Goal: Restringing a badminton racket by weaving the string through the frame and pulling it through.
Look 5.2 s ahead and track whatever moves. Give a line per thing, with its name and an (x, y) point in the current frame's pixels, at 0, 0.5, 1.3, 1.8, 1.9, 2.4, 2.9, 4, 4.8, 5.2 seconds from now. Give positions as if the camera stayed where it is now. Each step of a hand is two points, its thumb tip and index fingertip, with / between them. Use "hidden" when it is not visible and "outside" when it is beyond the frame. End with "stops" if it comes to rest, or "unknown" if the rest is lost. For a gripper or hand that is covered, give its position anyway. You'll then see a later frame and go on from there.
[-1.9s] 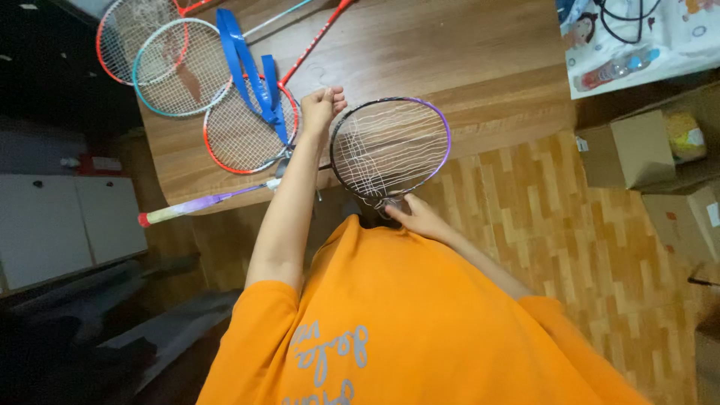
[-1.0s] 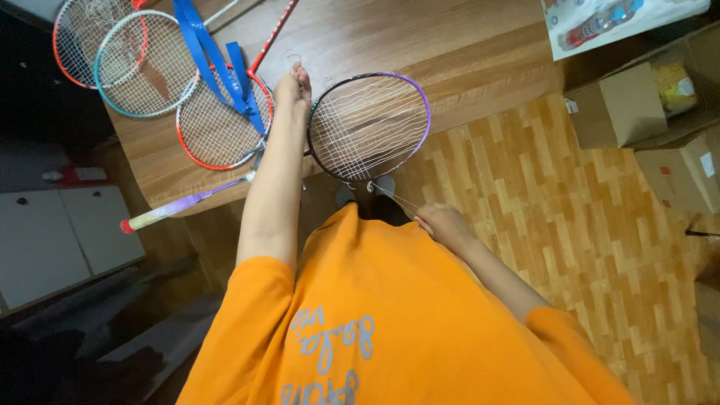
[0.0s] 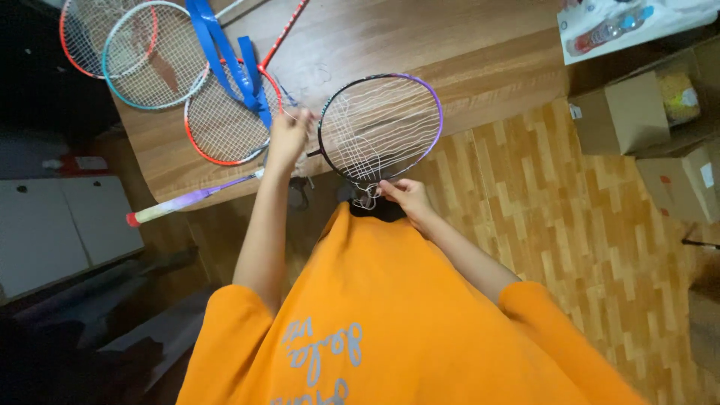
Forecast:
white racket string: (369, 196) (378, 197) (400, 208) (405, 210) (405, 205) (399, 202) (392, 213) (422, 218) stops
left hand: (305, 112)/(315, 120) (372, 190)/(374, 191) (396, 200)/(395, 202) (398, 200)/(396, 203) (409, 200)/(408, 204) (391, 198)/(398, 198) (355, 202)/(354, 196) (438, 232)/(437, 227) (435, 232)/(430, 229) (441, 226)/(440, 219)
right hand: (380, 181)/(382, 186) (396, 183)/(403, 188) (405, 196)/(406, 192) (415, 198)/(415, 193) (412, 196)/(413, 191) (413, 199)/(415, 194) (438, 210)/(435, 209) (442, 218)/(437, 214) (445, 218)/(442, 214) (444, 226)/(443, 224)

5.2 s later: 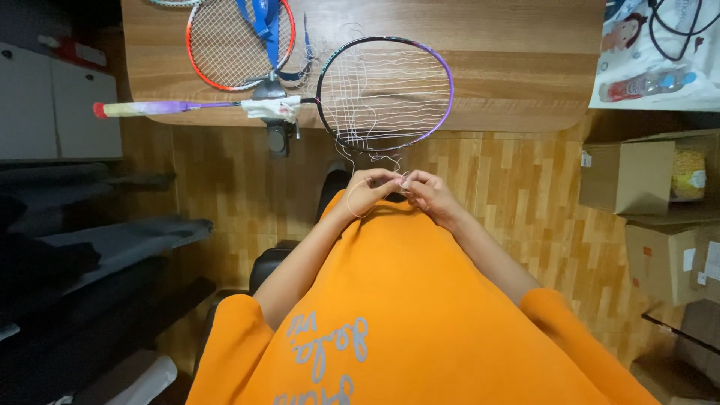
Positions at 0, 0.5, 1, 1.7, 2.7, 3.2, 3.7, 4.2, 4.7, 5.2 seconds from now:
white racket string: (388, 171) (383, 179) (376, 185) (366, 187) (141, 125) outside outside outside outside outside
left hand: (402, 184)/(404, 177) (379, 177)/(382, 179) (349, 173)/(354, 176) (319, 176)/(320, 175) outside outside outside outside outside outside
right hand: (405, 187)/(406, 184) (408, 189)/(409, 186) (415, 192)/(414, 189) (424, 192)/(425, 188) (348, 17)/(356, 21) outside outside outside outside outside

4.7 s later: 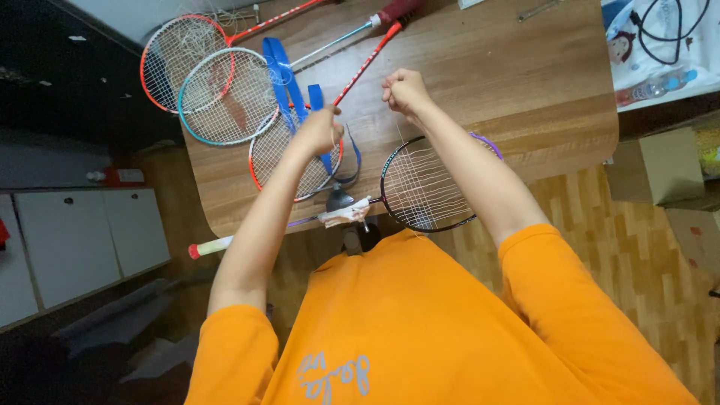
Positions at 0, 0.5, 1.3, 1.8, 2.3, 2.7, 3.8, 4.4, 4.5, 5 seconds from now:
white racket string: (394, 121) (333, 69) (380, 94) (396, 82) (401, 88) (407, 98) (403, 122) (401, 127) stops
left hand: (337, 128)/(336, 113) (242, 70)/(246, 65) (381, 77)/(373, 72) (392, 59)/(381, 56) (395, 51)/(381, 46) (400, 51)/(388, 45) (379, 137)/(387, 136) stops
right hand: (388, 82)/(382, 83) (372, 103)/(373, 106) (394, 83)/(387, 98) (399, 91)/(394, 97) (412, 112)/(408, 111) (419, 128)/(413, 128) (418, 112)/(416, 104) (409, 123)/(409, 119) stops

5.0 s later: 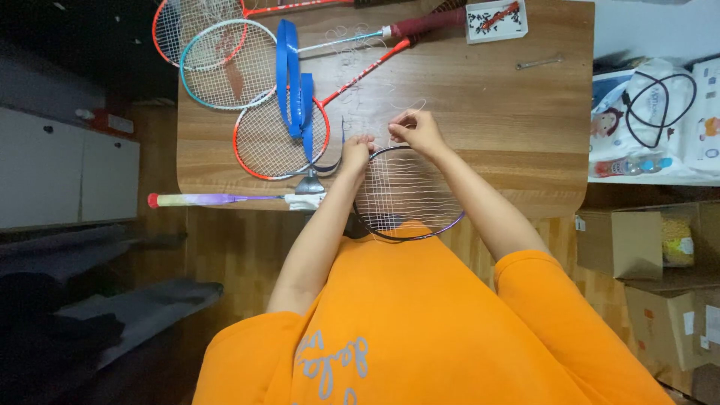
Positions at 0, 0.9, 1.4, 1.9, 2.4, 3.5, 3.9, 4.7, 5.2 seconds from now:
white racket string: (384, 133) (383, 133) (383, 133) (378, 139) (379, 141) (388, 142) (389, 151) (399, 222) (418, 228)
left hand: (364, 136)/(372, 139) (362, 135)/(370, 138) (362, 135)/(370, 138) (362, 136)/(370, 139) (366, 136)/(374, 140) (383, 137)/(383, 132) (374, 125)/(376, 126) (396, 207)/(389, 216) (413, 238)/(409, 239)
right hand: (389, 127)/(391, 125) (389, 129)/(390, 126) (388, 129)/(389, 125) (383, 143)/(384, 135) (382, 144)/(384, 137) (389, 156)/(392, 157) (398, 172)/(404, 175) (411, 232)/(414, 231) (425, 246)/(420, 236)

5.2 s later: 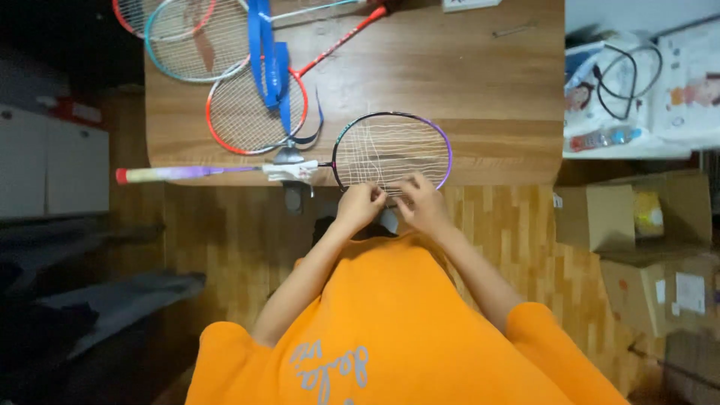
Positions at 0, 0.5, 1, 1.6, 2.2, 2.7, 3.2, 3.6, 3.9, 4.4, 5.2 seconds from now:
white racket string: (388, 189) (378, 205) (385, 210) (382, 214) (377, 214) (379, 220) (379, 220) (378, 220) (378, 220) (378, 220) (389, 243)
left hand: (385, 200)/(381, 202) (371, 213)/(372, 211) (395, 244)/(384, 217) (401, 246)/(382, 219) (402, 249)/(381, 222) (400, 252)/(383, 225) (399, 252)/(383, 225) (400, 252)/(383, 224) (401, 252)/(383, 223) (400, 251)/(385, 224) (393, 256)/(392, 258)
right hand: (396, 207)/(390, 195) (388, 202)/(390, 202) (389, 206)/(391, 205) (386, 213)/(388, 214) (390, 217)/(384, 213) (388, 219)/(383, 219) (385, 219)/(385, 218) (384, 218)/(384, 218) (386, 218)/(383, 218) (382, 219)/(385, 218) (397, 247)/(392, 246)

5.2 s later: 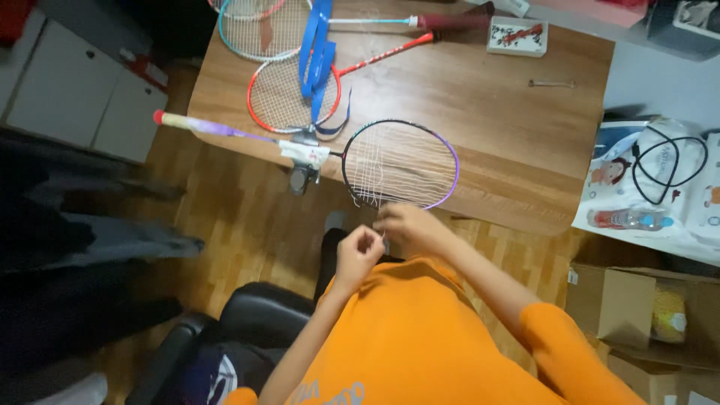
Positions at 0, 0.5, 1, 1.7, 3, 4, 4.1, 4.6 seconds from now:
white racket string: (380, 227) (383, 246) (381, 233) (372, 249) (376, 252) (411, 255) (411, 274) (387, 258)
left hand: (380, 243)/(378, 245) (383, 202)/(383, 216) (364, 243)/(358, 255) (344, 290)/(336, 291) (358, 282)/(356, 286) (381, 206)/(383, 215) (379, 206)/(379, 215) (351, 270)/(354, 272)
right hand: (386, 231)/(381, 228) (412, 256)/(401, 259) (390, 236)/(383, 234) (385, 265)/(378, 264) (395, 218)/(394, 216) (533, 354)/(539, 353) outside (491, 282)/(484, 276)

